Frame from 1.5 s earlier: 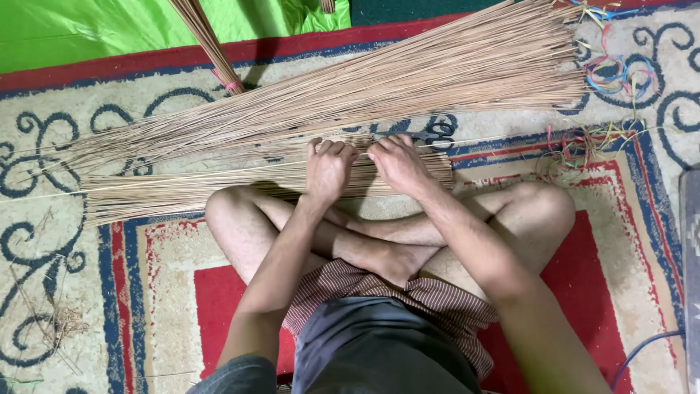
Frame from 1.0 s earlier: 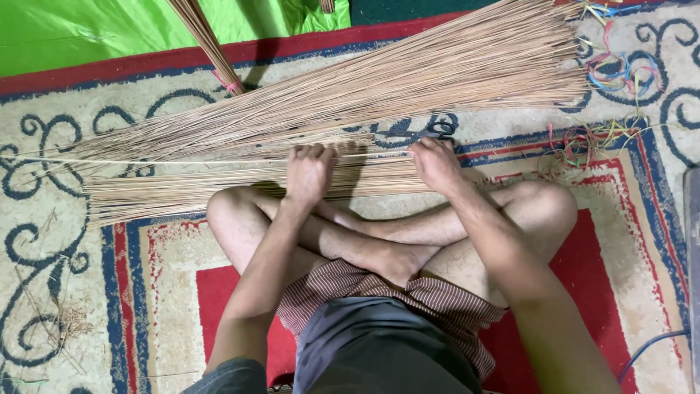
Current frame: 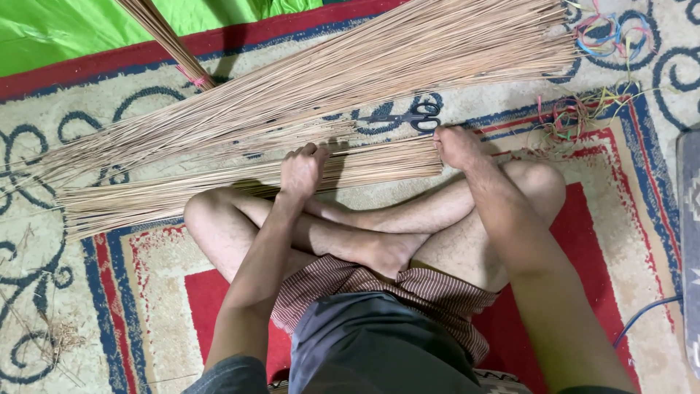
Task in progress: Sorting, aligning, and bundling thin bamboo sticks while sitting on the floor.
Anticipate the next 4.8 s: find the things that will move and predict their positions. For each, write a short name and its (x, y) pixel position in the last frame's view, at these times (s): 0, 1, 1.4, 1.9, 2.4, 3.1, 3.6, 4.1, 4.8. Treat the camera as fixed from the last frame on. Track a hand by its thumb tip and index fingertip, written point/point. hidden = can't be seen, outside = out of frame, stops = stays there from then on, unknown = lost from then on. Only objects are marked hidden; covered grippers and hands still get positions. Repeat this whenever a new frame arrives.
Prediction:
few thin bamboo sticks: (252, 166) (254, 168) (255, 168) (256, 170) (254, 166) (254, 171) (256, 171) (272, 178) (314, 167)
left hand: (327, 156)/(324, 155) (320, 157)/(319, 156) (320, 157)/(320, 155) (320, 160)/(321, 157) (316, 154)/(317, 153) (323, 155)/(324, 162) (325, 156)/(331, 163) (344, 170)/(343, 173) (334, 173)/(336, 174)
right hand: (438, 145)/(437, 145) (432, 141)/(430, 143) (430, 141)/(426, 143) (430, 142)/(429, 137) (434, 136)/(429, 131) (454, 116)/(456, 108) (451, 121)/(458, 107) (407, 142)/(400, 126) (391, 165)/(391, 167)

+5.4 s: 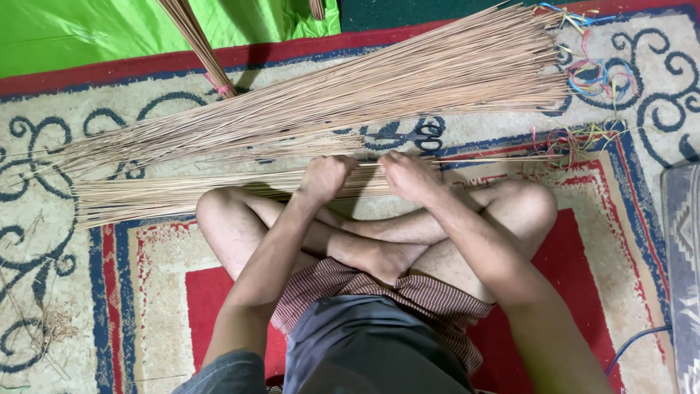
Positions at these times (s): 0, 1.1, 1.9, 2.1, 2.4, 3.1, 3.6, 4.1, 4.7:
black-handled scissors: (411, 137) (411, 137) (411, 137) (411, 137) (411, 137) (411, 137) (411, 137) (418, 132) (346, 129)
few thin bamboo sticks: (355, 165) (394, 161) (417, 158) (416, 154) (415, 150) (404, 161) (405, 174) (385, 171) (384, 173)
left hand: (342, 173)/(349, 173) (341, 171)/(344, 172) (337, 171)/(342, 170) (319, 166)/(321, 163) (331, 151)/(332, 134) (319, 143)/(319, 129) (317, 149)/(316, 143) (322, 154)/(322, 149) (324, 155)/(324, 148)
right hand: (390, 172)/(388, 170) (397, 169)/(395, 165) (392, 166)/(385, 164) (414, 157)/(408, 156) (404, 154)/(399, 154) (386, 159)/(380, 163) (403, 153)/(394, 149) (437, 145)/(438, 134) (359, 151)/(376, 131)

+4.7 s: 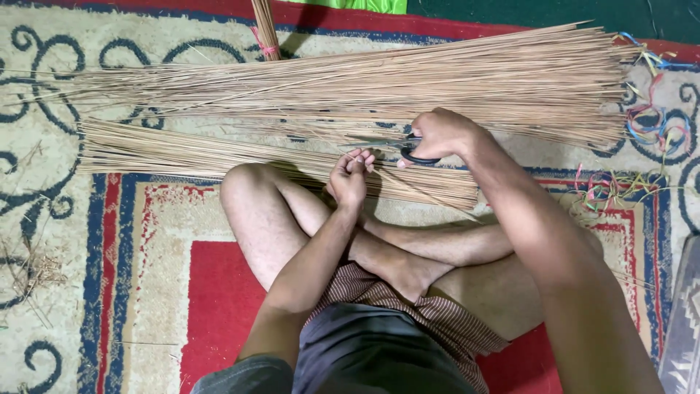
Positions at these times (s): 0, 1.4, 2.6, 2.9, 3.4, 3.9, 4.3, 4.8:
black-handled scissors: (398, 144) (375, 150) (404, 131) (444, 135) (434, 139) stops
few thin bamboo sticks: (416, 190) (409, 199) (467, 222) (469, 222) (482, 214) (504, 200) (478, 182) (465, 170)
left hand: (357, 158)/(358, 150) (368, 165)/(371, 158) (361, 165)/(364, 159) (361, 165)/(363, 160) (350, 155)/(352, 148) (309, 126)/(277, 129) (383, 176)/(386, 171) (340, 162)/(340, 161)
right hand: (405, 169)/(425, 150) (387, 159)/(396, 140) (419, 144)/(430, 131) (456, 159)/(462, 149) (412, 180)/(409, 185) (425, 177)/(423, 185) (410, 176)/(406, 180) (454, 176)/(450, 177)

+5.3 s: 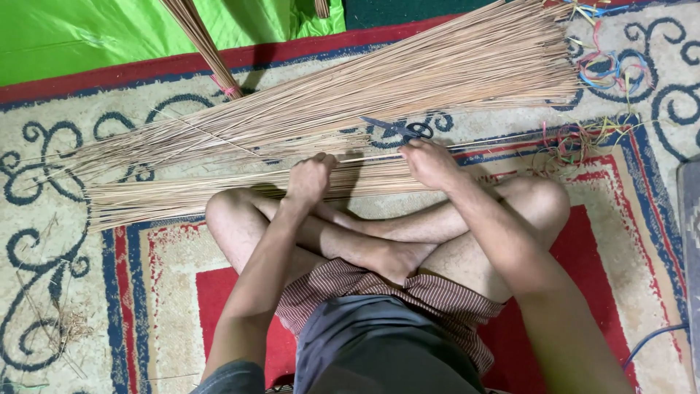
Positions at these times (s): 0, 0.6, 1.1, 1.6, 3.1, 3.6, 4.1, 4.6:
few thin bamboo sticks: (388, 155) (316, 169) (296, 172) (304, 170) (295, 172) hidden hidden hidden
thin bamboo stick offcut: (208, 132) (208, 132) (208, 132) (208, 132) (208, 132) (208, 132) (175, 129) hidden
left hand: (328, 170)/(332, 168) (348, 166)/(349, 167) (327, 170)/(328, 170) (339, 168)/(338, 173) (332, 180)/(327, 176) (303, 163)/(303, 162) (242, 153)/(231, 152) (247, 145)/(234, 137)
right hand: (407, 158)/(407, 160) (399, 163)/(398, 166) (451, 145)/(450, 140) (454, 159)/(453, 154) (452, 165)/(452, 165) (418, 156)/(415, 152) (323, 159)/(318, 155) (314, 159)/(310, 154)

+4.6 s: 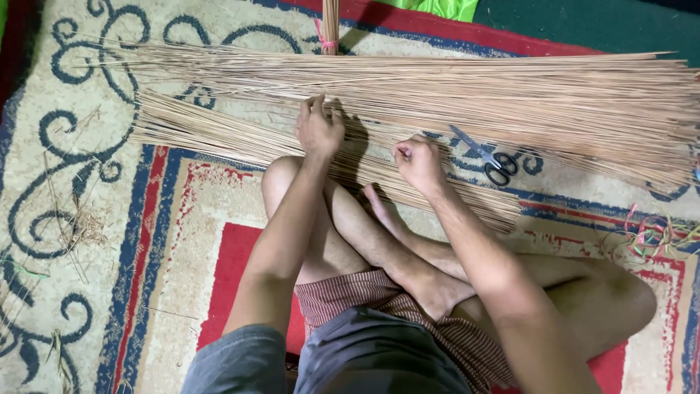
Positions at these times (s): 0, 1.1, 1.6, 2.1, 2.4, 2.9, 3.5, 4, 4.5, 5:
few thin bamboo sticks: hidden hidden (408, 121) (417, 127) (419, 146) (425, 168) (401, 163) (352, 152) (323, 141) (330, 151)
left hand: (336, 114)/(324, 99) (369, 114)/(369, 110) (373, 110)/(371, 111) (382, 127)/(393, 124) (367, 138)/(370, 135) (428, 176)/(431, 173) (382, 163)/(379, 157) (422, 177)/(422, 174) (404, 173)/(403, 171) (401, 175)/(401, 171)
right hand: (398, 154)/(396, 147) (435, 146)/(438, 139) (478, 156)/(482, 148) (456, 142)/(459, 122) (461, 157)/(464, 157) (452, 179)/(452, 177) (493, 196)/(495, 192) (481, 195)/(480, 193) (521, 210)/(517, 210) (517, 207)/(513, 208)

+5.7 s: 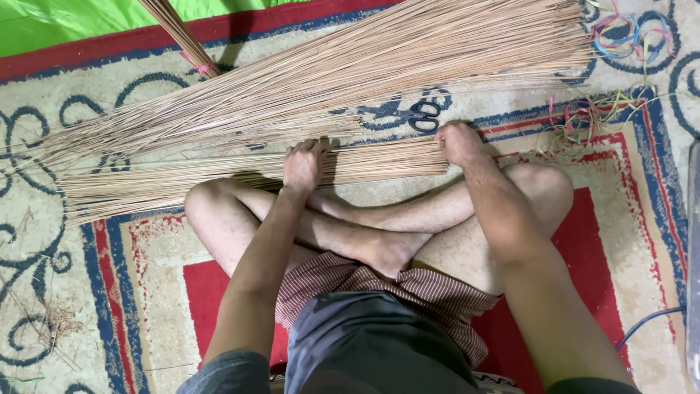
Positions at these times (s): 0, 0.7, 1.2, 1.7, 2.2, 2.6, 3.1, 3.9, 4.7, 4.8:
few thin bamboo sticks: (254, 162) (250, 162) (242, 154) (256, 162) (260, 163) (258, 161) (268, 160) (301, 156) (363, 151) (366, 150)
left hand: (326, 154)/(324, 151) (322, 152)/(320, 151) (316, 142)/(316, 140) (326, 149)/(325, 152) (328, 151)/(330, 156) (329, 148)/(330, 153) (344, 160)/(348, 160) (337, 159)/(341, 163) (345, 161)/(348, 161) (331, 160)/(334, 159)
right hand: (443, 144)/(438, 145) (451, 144)/(441, 140) (461, 113)/(466, 98) (467, 118)/(471, 109) (462, 121)/(471, 109) (459, 123)/(469, 111) (376, 153)/(372, 150) (367, 153)/(365, 153) (396, 152)/(395, 153) (411, 148)/(411, 148)

